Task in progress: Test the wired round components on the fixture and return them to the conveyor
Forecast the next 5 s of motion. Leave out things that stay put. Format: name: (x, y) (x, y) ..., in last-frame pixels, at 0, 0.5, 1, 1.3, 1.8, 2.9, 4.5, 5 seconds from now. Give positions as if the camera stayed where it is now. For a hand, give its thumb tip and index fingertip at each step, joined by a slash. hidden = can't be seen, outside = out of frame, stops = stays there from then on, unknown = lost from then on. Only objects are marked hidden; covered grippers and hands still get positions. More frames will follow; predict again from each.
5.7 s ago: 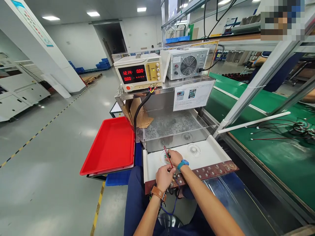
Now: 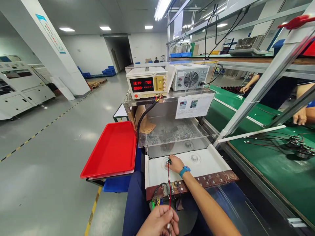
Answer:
round black component with red and black wires: (168, 161) (170, 161) (170, 162) (170, 161) (170, 161) (169, 162) outside outside
left hand: (174, 207)/(176, 218) (179, 173)/(180, 177) (176, 175)/(178, 176) stops
right hand: (167, 164)/(169, 160) (167, 166)/(169, 162) (167, 166)/(170, 162) (167, 166)/(169, 162) (167, 166)/(169, 162) (167, 166)/(168, 162) outside (293, 211)/(290, 195)

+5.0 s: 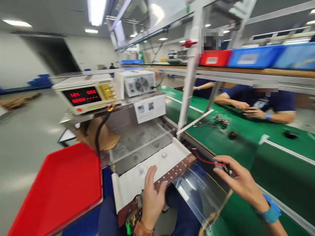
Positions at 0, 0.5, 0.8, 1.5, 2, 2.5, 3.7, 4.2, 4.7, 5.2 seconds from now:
round black component with red and black wires: (228, 170) (137, 168) (138, 169) stops
left hand: (161, 181)/(155, 168) (138, 207)/(143, 213) (146, 210)/(154, 217) (113, 216)/(105, 212) (110, 210)/(106, 207) (103, 189)/(96, 190) (133, 191)/(138, 195) (139, 183)/(139, 184) stops
right hand: (216, 169)/(214, 159) (137, 171)/(137, 167) (135, 174)/(140, 168) (134, 178)/(140, 169) (137, 177)/(139, 171) (137, 177)/(140, 171) stops

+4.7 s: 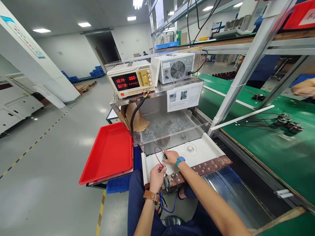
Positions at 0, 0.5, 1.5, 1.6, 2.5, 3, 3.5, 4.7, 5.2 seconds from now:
round black component with red and black wires: (164, 155) (165, 156) (165, 155) (165, 155) (165, 155) (166, 156) (165, 156) (303, 143) (303, 143)
left hand: (166, 166)/(166, 167) (165, 166)/(165, 168) (172, 168)/(173, 169) stops
right hand: (164, 159)/(165, 154) (164, 160)/(165, 155) (164, 160)/(165, 154) (164, 159)/(165, 154) (164, 160)/(165, 154) (164, 159)/(165, 154) (164, 159)/(164, 155) (314, 160)/outside outside

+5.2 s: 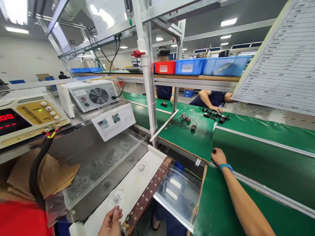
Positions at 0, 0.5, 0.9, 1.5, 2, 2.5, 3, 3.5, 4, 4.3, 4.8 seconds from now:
round black component with red and black wires: (214, 151) (172, 171) (111, 199) (108, 209) (109, 206) (109, 205) (110, 204) (111, 202) stops
left hand: (119, 208)/(118, 209) (128, 208)/(130, 203) (133, 227)/(141, 220) outside (108, 229)/(111, 231) (108, 223)/(108, 227) (116, 216)/(116, 218) (122, 214)/(122, 217) (123, 213)/(124, 216) stops

